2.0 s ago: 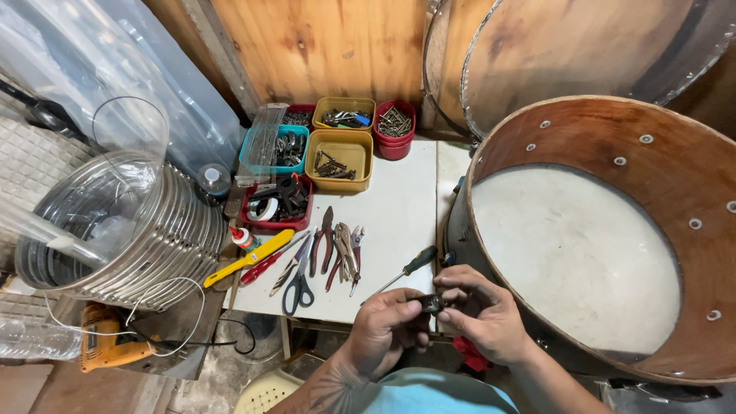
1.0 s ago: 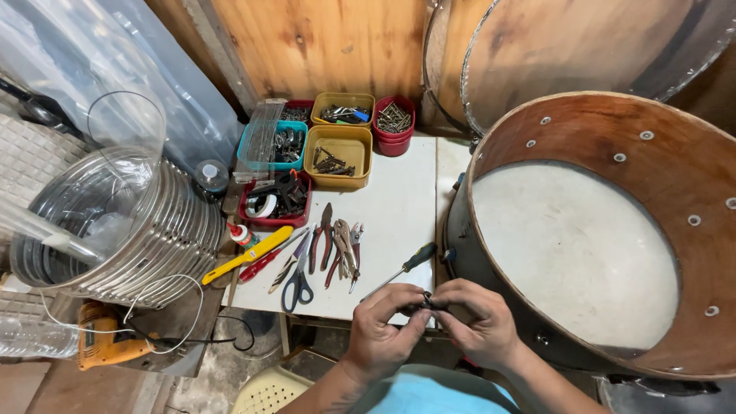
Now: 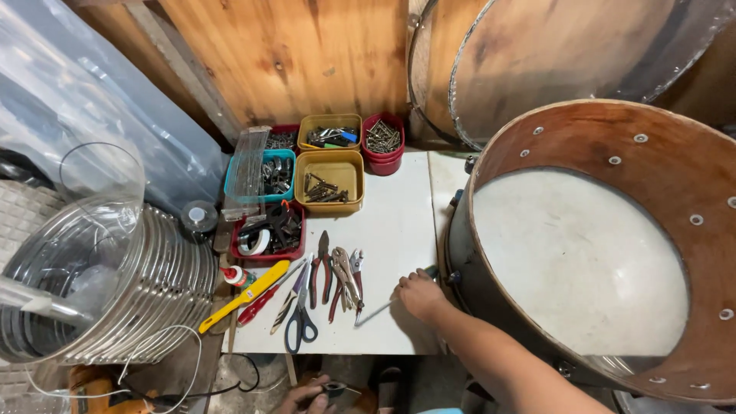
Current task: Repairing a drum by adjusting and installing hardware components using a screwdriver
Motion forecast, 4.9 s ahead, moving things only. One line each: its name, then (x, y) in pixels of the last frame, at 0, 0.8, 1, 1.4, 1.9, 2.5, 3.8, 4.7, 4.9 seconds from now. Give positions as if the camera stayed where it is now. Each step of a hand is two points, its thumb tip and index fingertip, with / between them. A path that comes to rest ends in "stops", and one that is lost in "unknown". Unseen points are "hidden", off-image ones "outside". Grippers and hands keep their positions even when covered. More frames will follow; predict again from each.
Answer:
screwdriver with dark green and yellow handle: (394, 299) (598, 209) (582, 234) (585, 261) (572, 264) (575, 264) (564, 268) stops
small dark metal drum lug: (333, 390) (420, 278) (438, 263) (443, 260) (450, 259) (456, 256) (459, 258) (453, 259) (452, 257)
left hand: (326, 399)/(323, 391) (408, 271)/(410, 270) (434, 261)/(426, 255) (446, 269)/(442, 252) (456, 269)/(449, 249) (460, 267)/(459, 249) (466, 268)/(463, 250) (459, 269)/(456, 251) (457, 267)/(454, 248)
right hand: (404, 296)/(399, 294) (600, 236)/(596, 214) (588, 260)/(582, 246) (597, 267)/(582, 254) (578, 270)/(566, 251) (577, 266)/(565, 249) (564, 271)/(554, 256) (565, 267)/(553, 250) (576, 271)/(559, 248)

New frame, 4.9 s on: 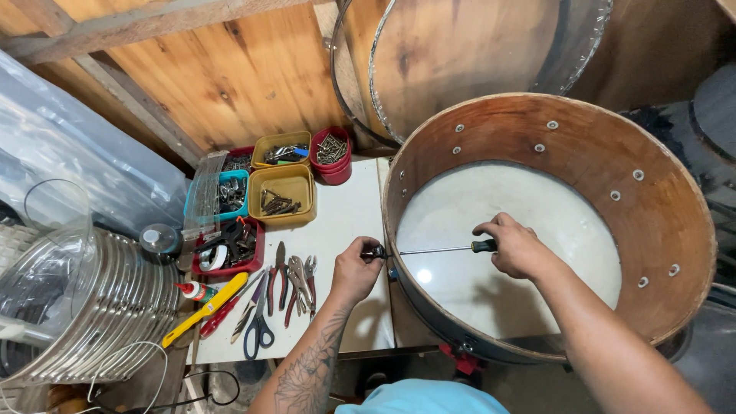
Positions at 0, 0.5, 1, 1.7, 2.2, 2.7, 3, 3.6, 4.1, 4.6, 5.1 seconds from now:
screwdriver with dark green and yellow handle: (454, 250) (463, 243) (461, 237) stops
right hand: (494, 255)/(478, 235) (497, 231)/(505, 223) (506, 213)/(502, 211) (500, 209)/(502, 198) (509, 201)/(508, 203) (507, 204)/(510, 195) (507, 204)/(508, 195) (497, 211)/(506, 202) (502, 203)/(509, 200) (508, 207)/(509, 200) (498, 216)/(510, 202)

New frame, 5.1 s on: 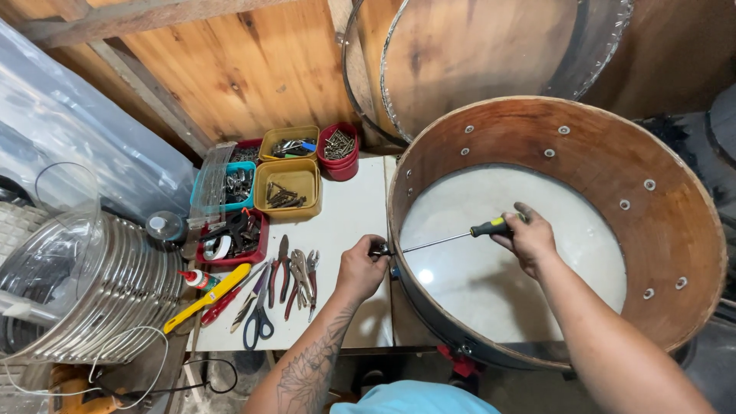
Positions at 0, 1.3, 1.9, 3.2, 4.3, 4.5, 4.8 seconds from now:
right hand: (502, 220)/(515, 207) (514, 217)/(519, 213) (513, 213)/(521, 199) (516, 193)/(509, 187) (505, 212)/(508, 209) (505, 214)/(508, 210) (507, 208)/(509, 207)

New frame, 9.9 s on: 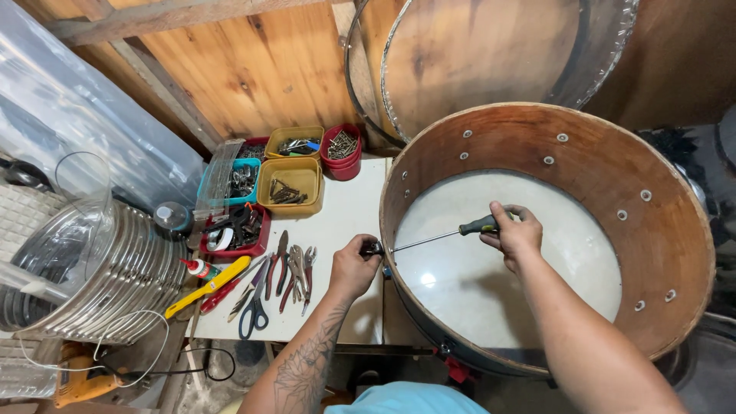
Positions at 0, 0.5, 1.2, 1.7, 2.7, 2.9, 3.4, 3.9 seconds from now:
right hand: (496, 202)/(504, 207) (502, 204)/(501, 208) (499, 208)/(503, 208) (501, 206)/(505, 212) (500, 217)/(500, 203) (497, 207)/(497, 214) stops

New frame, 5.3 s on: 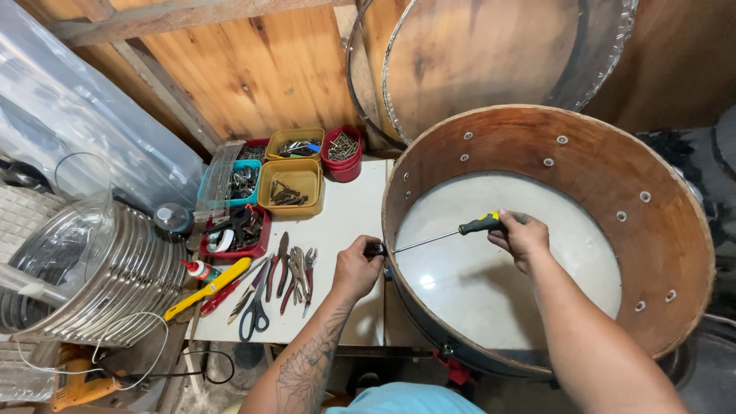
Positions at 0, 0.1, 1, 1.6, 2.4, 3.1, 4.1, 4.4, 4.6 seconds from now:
right hand: (502, 210)/(505, 214) (500, 209)/(506, 213) (504, 208)/(508, 214) (499, 215)/(505, 216) (501, 206)/(505, 213) (497, 215)/(500, 231) (503, 221)/(503, 217) (502, 225)/(503, 218) (499, 217)/(503, 221)

